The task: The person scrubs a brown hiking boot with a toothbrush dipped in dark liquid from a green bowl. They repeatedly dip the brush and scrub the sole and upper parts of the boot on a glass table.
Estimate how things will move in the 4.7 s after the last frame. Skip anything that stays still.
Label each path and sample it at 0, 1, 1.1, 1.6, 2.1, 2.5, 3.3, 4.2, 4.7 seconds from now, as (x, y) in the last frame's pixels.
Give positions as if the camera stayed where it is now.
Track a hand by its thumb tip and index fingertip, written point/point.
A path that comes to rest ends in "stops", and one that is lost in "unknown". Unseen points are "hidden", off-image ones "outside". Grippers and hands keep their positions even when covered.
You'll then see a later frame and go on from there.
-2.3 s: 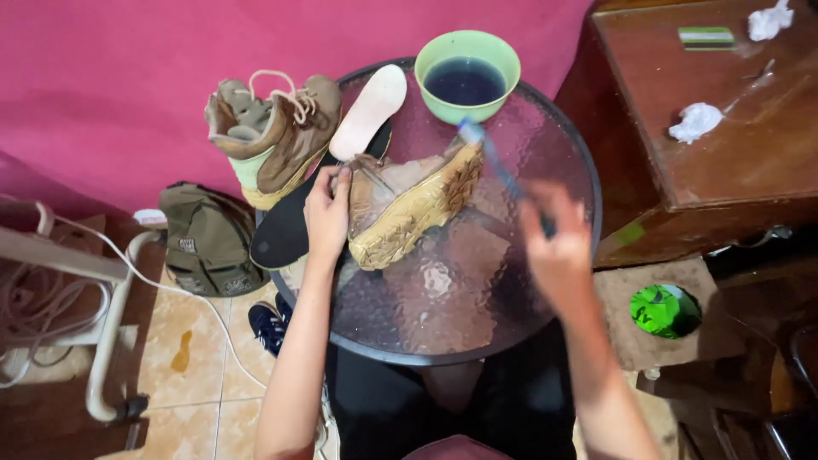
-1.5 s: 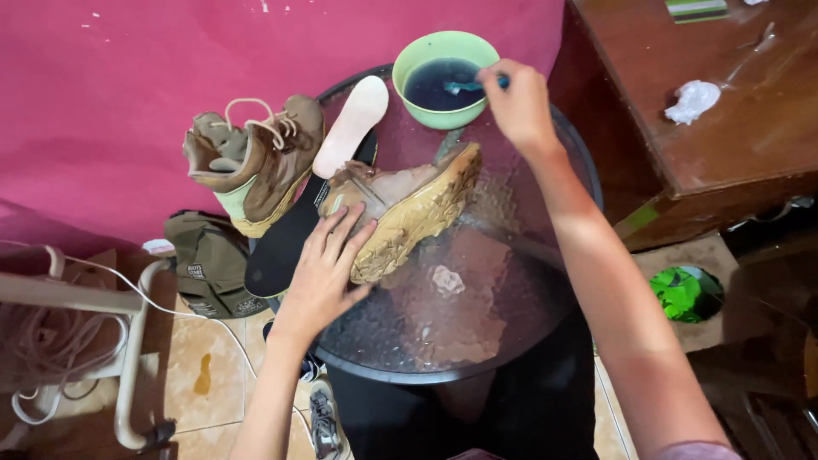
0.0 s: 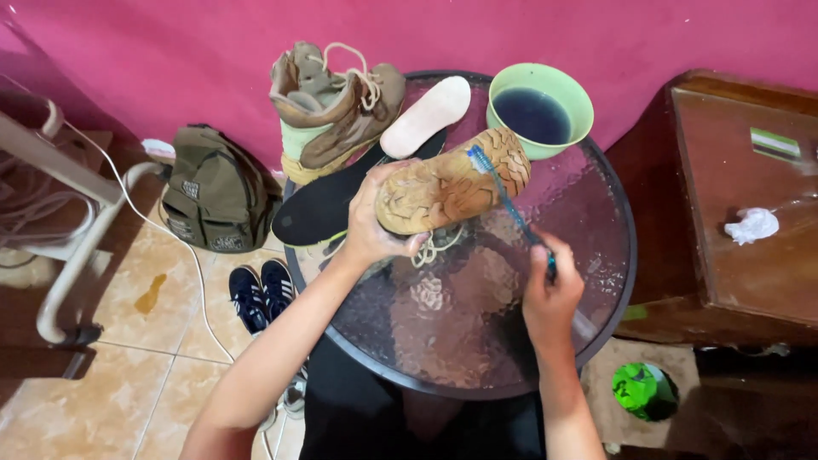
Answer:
brown hiking boot with tan sole: (450, 188) (450, 196) (452, 195) (445, 189) (441, 186) (449, 186) (459, 193) (455, 204) (457, 200)
blue toothbrush: (510, 207) (538, 221) (516, 220) (531, 241) (515, 244) (505, 249) (491, 241) (503, 225) (514, 215)
left hand: (434, 236)/(405, 165) (427, 243)/(399, 171) (426, 242)/(397, 168) (405, 224)/(376, 157) (398, 219)/(368, 156) (413, 222)/(379, 157) (435, 232)/(408, 168) (443, 247)/(422, 177) (442, 241)/(422, 172)
right hand: (540, 245)/(537, 229) (555, 258)/(553, 244) (531, 268)/(530, 257) (543, 288)/(541, 269) (529, 296)/(526, 279) (530, 291)/(530, 279) (517, 297)/(511, 272) (521, 269)/(519, 259) (532, 250)/(531, 233)

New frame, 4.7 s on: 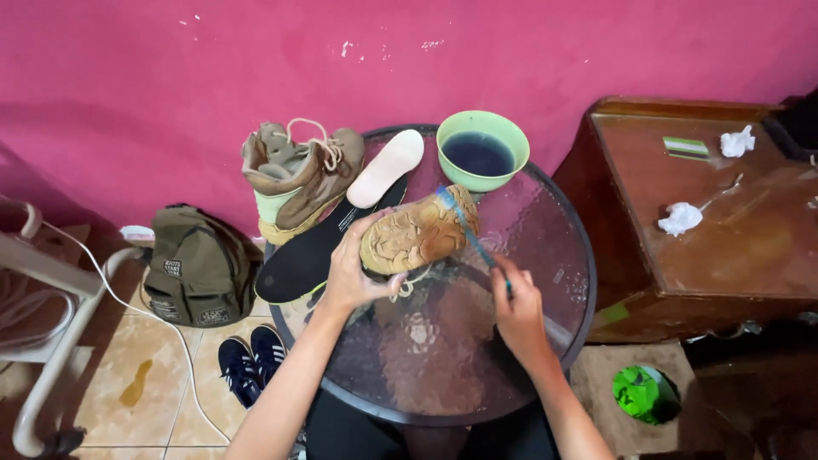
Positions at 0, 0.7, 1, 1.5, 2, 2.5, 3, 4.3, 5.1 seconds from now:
blue toothbrush: (476, 239) (484, 236) (484, 232) (485, 244) (476, 244) (464, 252) (460, 254) (472, 248) (496, 235)
left hand: (410, 271)/(382, 212) (411, 276)/(380, 215) (407, 279)/(380, 221) (416, 281)/(387, 221) (411, 271)/(381, 213) (410, 275)/(379, 215) (407, 270)/(374, 208) (413, 278)/(381, 214) (421, 289)/(395, 223)
right hand: (498, 268)/(494, 252) (498, 269)/(494, 254) (498, 268)/(496, 252) (496, 282)/(494, 263) (493, 289)/(492, 279) (486, 296)/(485, 278) (481, 295)/(479, 273) (488, 288)/(487, 276) (512, 272)/(510, 255)

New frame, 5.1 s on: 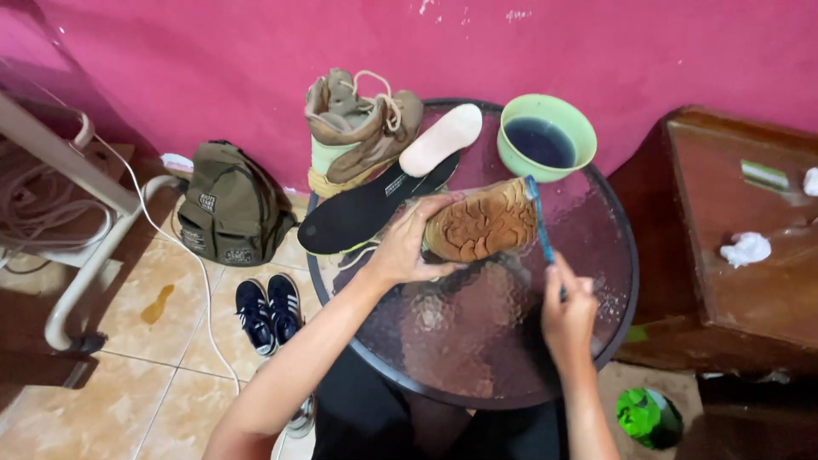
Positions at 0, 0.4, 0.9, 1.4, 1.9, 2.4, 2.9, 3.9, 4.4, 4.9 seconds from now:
brown hiking boot with tan sole: (479, 224) (473, 208) (473, 204) (478, 208) (482, 210) (490, 212) (482, 208) stops
blue toothbrush: (543, 234) (538, 228) (538, 227) (536, 232) (528, 234) (524, 229) (534, 238) (537, 260) (541, 253) (526, 271)
left hand: (467, 271)/(454, 199) (448, 243)/(435, 187) (447, 238)/(434, 186) (449, 239)/(435, 183) (459, 253)/(454, 184) (466, 248)/(455, 186) (453, 237)/(438, 178) (449, 233)/(432, 175) (458, 234)/(443, 180) (456, 234)/(442, 179)
right hand: (552, 274)/(553, 256) (551, 269)/(553, 251) (550, 265)/(551, 247) (545, 273)/(548, 255) (535, 279)/(541, 260) (530, 269)/(533, 252) (531, 278)/(534, 270) (532, 308)/(534, 290) (543, 301)/(540, 279) (524, 327)/(530, 297)

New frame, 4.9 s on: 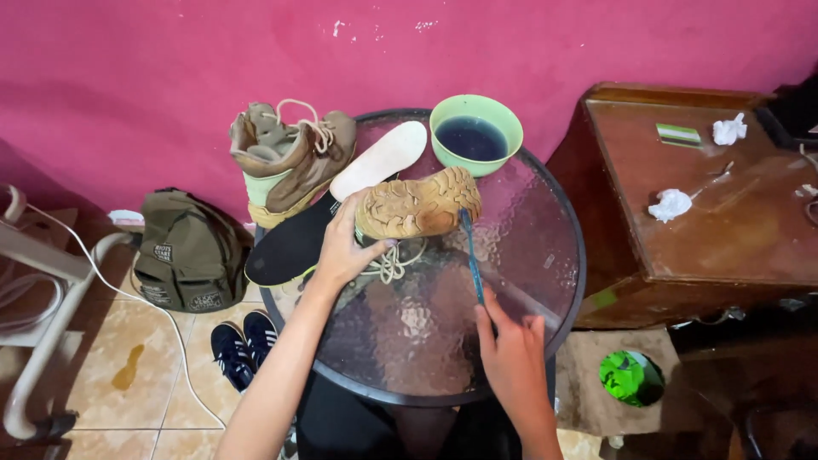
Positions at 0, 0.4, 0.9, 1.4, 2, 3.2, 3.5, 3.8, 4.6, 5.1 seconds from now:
blue toothbrush: (473, 261) (465, 253) (446, 251) (447, 257) (432, 257) (482, 247) (478, 251) (473, 252) (478, 247) (487, 259)
left hand: (398, 239)/(375, 188) (398, 242)/(375, 190) (398, 238)/(376, 190) (393, 221)/(366, 186) (387, 221)/(359, 184) (396, 262)/(370, 202) (399, 264)/(374, 202) (389, 256)/(370, 202) (391, 253)/(363, 200) (380, 245)/(357, 200)
right hand: (480, 315)/(483, 285) (481, 304)/(480, 279) (454, 310)/(458, 279) (447, 319)/(456, 294) (437, 319)/(444, 290) (489, 286)/(490, 269) (486, 296)/(488, 285) (487, 298)/(483, 272) (480, 290)/(479, 273) (496, 306)/(490, 289)

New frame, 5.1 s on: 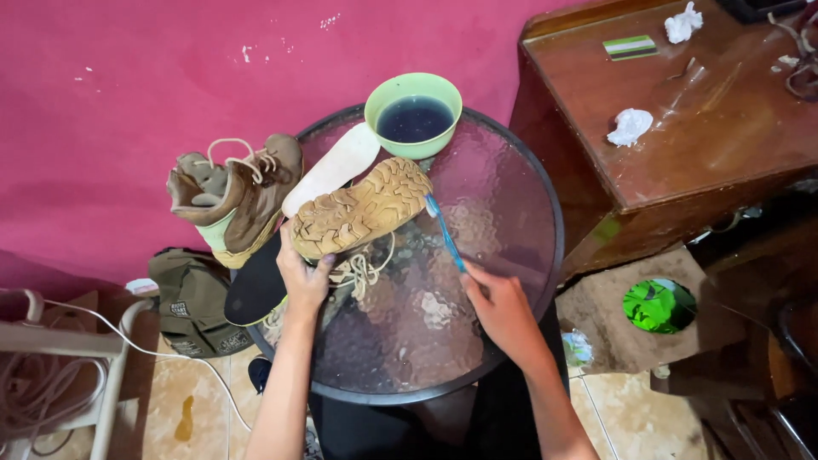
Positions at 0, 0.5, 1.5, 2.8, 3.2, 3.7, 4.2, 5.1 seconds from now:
blue toothbrush: (447, 238) (455, 235) (452, 214) (452, 221) (442, 218) (450, 219) (445, 211) (436, 221)
left hand: (333, 256)/(305, 217) (333, 258)/(305, 220) (318, 264)/(292, 215) (322, 267)/(293, 216) (331, 265)/(304, 221) (327, 262)/(307, 223) (327, 266)/(308, 223) (329, 269)/(308, 221)
right hand: (467, 282)/(460, 266) (476, 277)/(468, 264) (458, 239)/(459, 232) (465, 260)/(463, 244) (461, 259)/(456, 242) (466, 246)/(456, 234) (459, 243)/(454, 230) (457, 263)/(454, 254)

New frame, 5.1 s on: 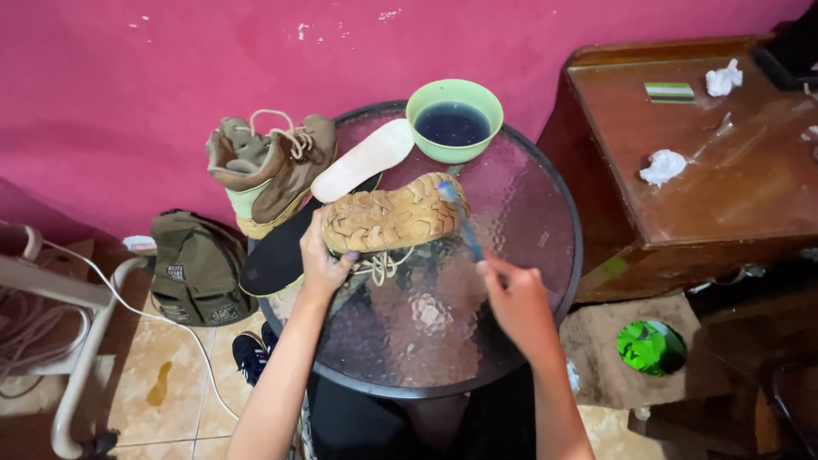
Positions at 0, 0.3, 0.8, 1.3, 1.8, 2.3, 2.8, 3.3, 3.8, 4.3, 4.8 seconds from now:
blue toothbrush: (467, 227) (464, 241) (443, 258) (417, 267) (424, 258) (470, 240) (444, 242) (464, 241) (453, 238) (400, 254) (408, 250)
left hand: (360, 256)/(342, 207) (353, 252)/(342, 205) (353, 240)/(338, 202) (359, 239)/(339, 196) (358, 222)/(339, 191) (329, 212)/(343, 202) (349, 227)/(336, 216) (343, 223)/(327, 216) (342, 225)/(330, 219) (343, 227)/(328, 224) (350, 230)/(317, 234)
right hand: (482, 271)/(478, 263) (480, 282)/(480, 267) (464, 313)/(462, 287) (430, 326)/(430, 297) (434, 321)/(436, 294) (470, 297)/(481, 271) (449, 301)/(448, 280) (455, 285)/(461, 268) (448, 289)/(453, 267) (420, 304)/(416, 278) (427, 304)/(424, 277)

